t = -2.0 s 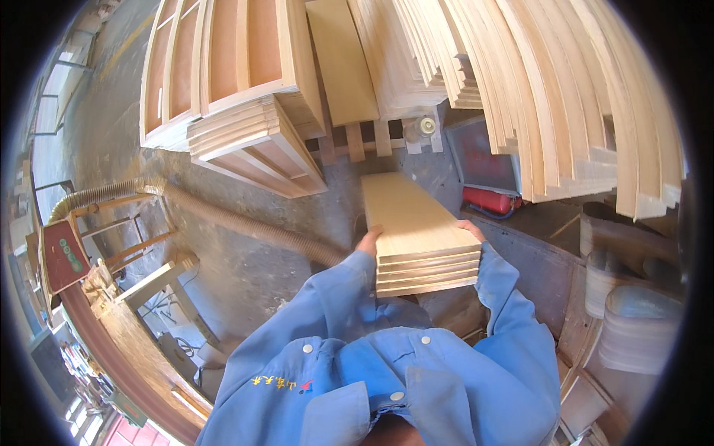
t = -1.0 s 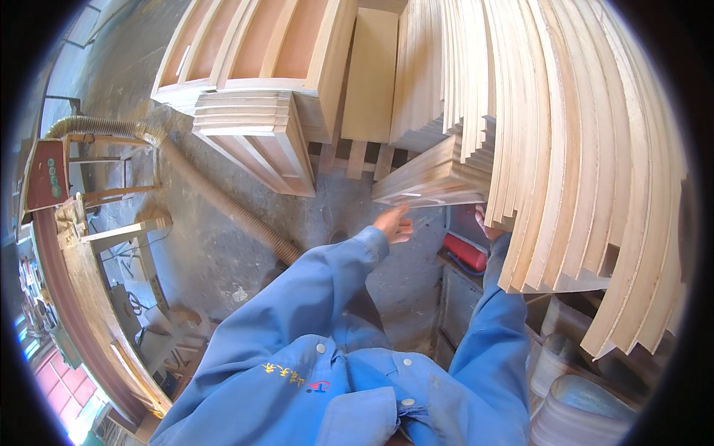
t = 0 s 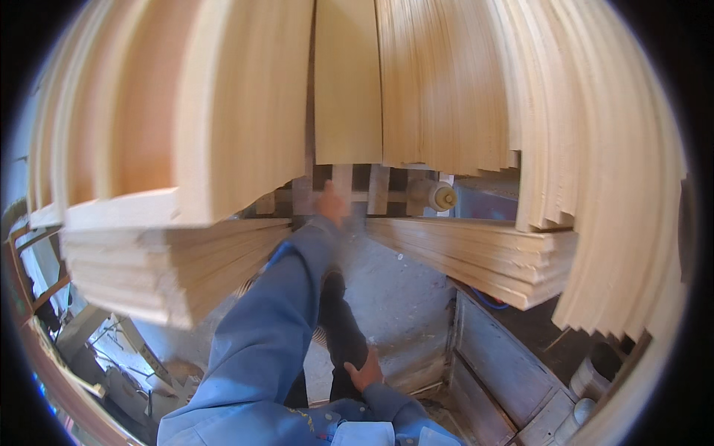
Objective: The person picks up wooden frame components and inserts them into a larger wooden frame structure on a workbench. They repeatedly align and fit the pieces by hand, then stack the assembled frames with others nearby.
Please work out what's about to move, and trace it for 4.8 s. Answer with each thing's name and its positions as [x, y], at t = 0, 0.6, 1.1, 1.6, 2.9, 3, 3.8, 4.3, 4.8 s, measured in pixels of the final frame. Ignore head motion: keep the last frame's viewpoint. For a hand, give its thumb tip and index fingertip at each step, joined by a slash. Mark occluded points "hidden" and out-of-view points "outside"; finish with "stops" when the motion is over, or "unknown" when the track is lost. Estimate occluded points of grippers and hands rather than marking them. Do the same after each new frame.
thinner bundle of wooden panels: [347, 76] [353, 90] [348, 83] [307, 124] outside outside outside outside outside
left hand: [332, 185]/[338, 192] [320, 157]/[325, 156] [328, 149]/[325, 151] [342, 218]/[320, 217] [326, 391]/[294, 353] [320, 402]/[291, 365] outside/[305, 431] outside/[322, 436] [370, 417]/[357, 398]
right hand: [347, 363]/[370, 347] [345, 364]/[370, 347] [347, 363]/[370, 348] [354, 354]/[371, 340] [419, 322]/[393, 316] [416, 333]/[391, 324] [411, 391]/[390, 378] [419, 392]/[400, 388] [455, 377]/[436, 375]

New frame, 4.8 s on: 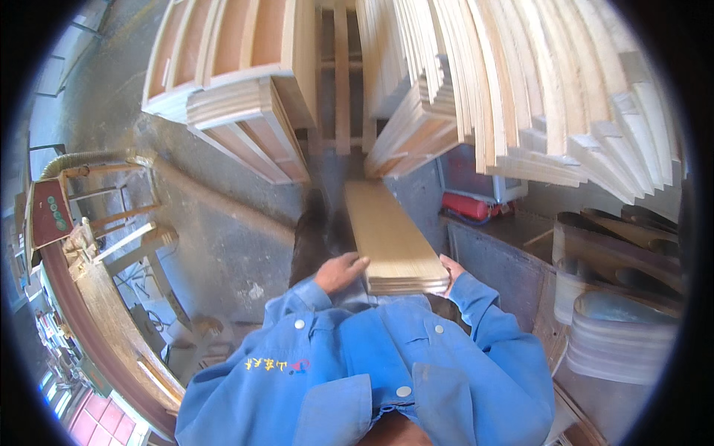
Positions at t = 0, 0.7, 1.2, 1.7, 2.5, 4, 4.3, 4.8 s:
thinner bundle of wooden panels: [393, 240] [402, 219] [407, 165] [392, 163] stops
ribbed wooden frame panel: [254, 148] [254, 148] [256, 149] [264, 143] [283, 202] [258, 248] [245, 224] [211, 228]
left hand: [365, 262]/[356, 259] [366, 236]/[367, 230] [252, 149]/[231, 127] [255, 140]/[242, 119] [302, 221]/[299, 209] [253, 271]/[228, 258] [248, 271]/[221, 260] [199, 296]/[183, 295]
right hand: [439, 253]/[425, 259] [450, 222]/[440, 224] [479, 151]/[468, 157] [420, 190]/[417, 196] [322, 218]/[309, 204] [275, 255]/[262, 236] [234, 253]/[223, 220] [238, 51]/[236, 50]

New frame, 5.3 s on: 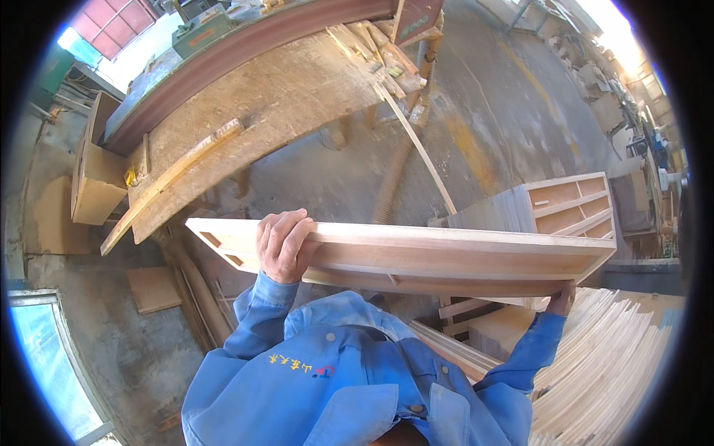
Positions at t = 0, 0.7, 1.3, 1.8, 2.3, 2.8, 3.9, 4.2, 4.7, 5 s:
ribbed wooden frame panel: [402, 256] [320, 191] [280, 126] [268, 105] [240, 109] [245, 109] [238, 112] [237, 112] [236, 101] [238, 103]
left hand: [312, 233]/[309, 221] [235, 187]/[221, 172] [185, 151]/[182, 138] [224, 197]/[211, 177] [236, 179]/[221, 157] [212, 172]/[203, 163] [221, 143]/[218, 148] [221, 139]/[218, 143] [208, 134]/[205, 133] [220, 110]/[219, 106]
right hand: [576, 280]/[574, 271] [404, 230]/[386, 227] [292, 155]/[278, 158] [264, 118]/[252, 127] [269, 108]/[261, 116] [273, 106]/[266, 117] [302, 111]/[305, 122] [305, 109]/[308, 121] [279, 96]/[280, 106] [251, 86]/[255, 86]

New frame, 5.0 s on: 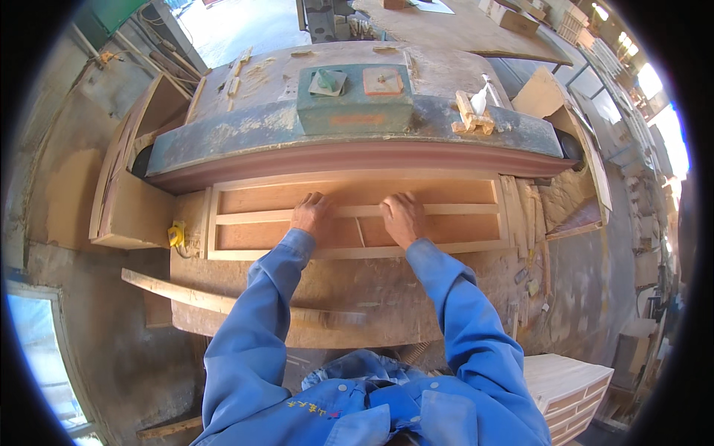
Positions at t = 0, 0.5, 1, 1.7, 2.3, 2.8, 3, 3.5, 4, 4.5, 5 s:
ribbed wooden frame panel: [357, 214] [360, 219] [366, 220] [371, 219] [371, 217] [366, 217] [363, 218] [354, 217] [348, 209] [358, 214] [366, 218]
left hand: [330, 208]/[330, 201] [338, 198]/[334, 199] [336, 197]/[331, 201] [334, 195]/[329, 199] [332, 192]/[324, 200] [333, 194]/[326, 200] [336, 194]/[330, 200] [339, 199]/[339, 192] [340, 192]/[336, 189] [225, 198]/[211, 191] [173, 209]/[176, 207]
right hand: [384, 204]/[388, 206] [369, 198]/[376, 204] [365, 196]/[372, 202] [365, 197]/[372, 202] [363, 196]/[369, 202] [364, 197]/[369, 201] [362, 197]/[368, 200] [368, 196]/[379, 202] [371, 191]/[376, 190] [449, 228]/[450, 227] [531, 219]/[530, 217]

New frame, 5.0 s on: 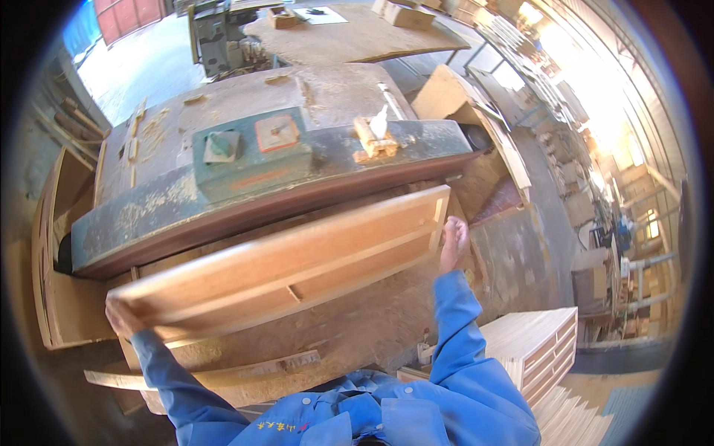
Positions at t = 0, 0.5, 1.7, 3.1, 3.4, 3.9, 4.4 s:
ribbed wooden frame panel: [290, 268] [326, 289] [340, 263] [291, 261] [291, 255] [287, 256] [284, 256]
left hand: [108, 299]/[109, 294] [104, 336]/[108, 327] [253, 293]/[236, 285] [256, 310]/[266, 311] [253, 308]/[265, 311] [259, 303]/[270, 305] [249, 384]/[229, 357]
right hand: [452, 221]/[450, 217] [458, 225]/[464, 211] [459, 249]/[450, 241] [350, 285]/[355, 273] [350, 282]/[355, 270] [341, 275]/[345, 255] [274, 264]/[275, 235]

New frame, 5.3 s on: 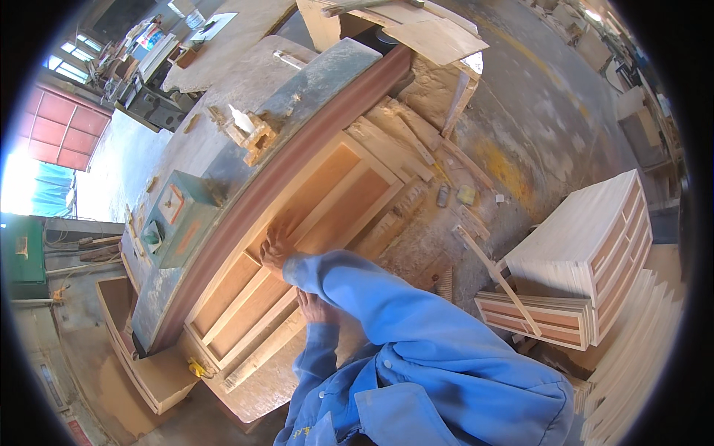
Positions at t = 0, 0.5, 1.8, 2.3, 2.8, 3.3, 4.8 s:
ribbed wooden frame panel: [290, 251] [291, 252] [256, 293] [265, 292] [265, 292] [263, 293] [279, 258]
long wooden push stick: [312, 307] [307, 301] [262, 338] [265, 339] [263, 339] [262, 338] [301, 303]
left hand: [334, 293]/[316, 274] [332, 287]/[316, 270] [271, 316]/[262, 317] [273, 317]/[264, 317] [273, 318]/[264, 318] [272, 317]/[265, 317] [266, 318]/[262, 316]
right hand: [269, 262]/[265, 248] [268, 259]/[265, 248] [319, 267]/[322, 261] [334, 262]/[337, 257] [334, 265]/[337, 259] [332, 266]/[335, 259] [318, 275]/[320, 267]

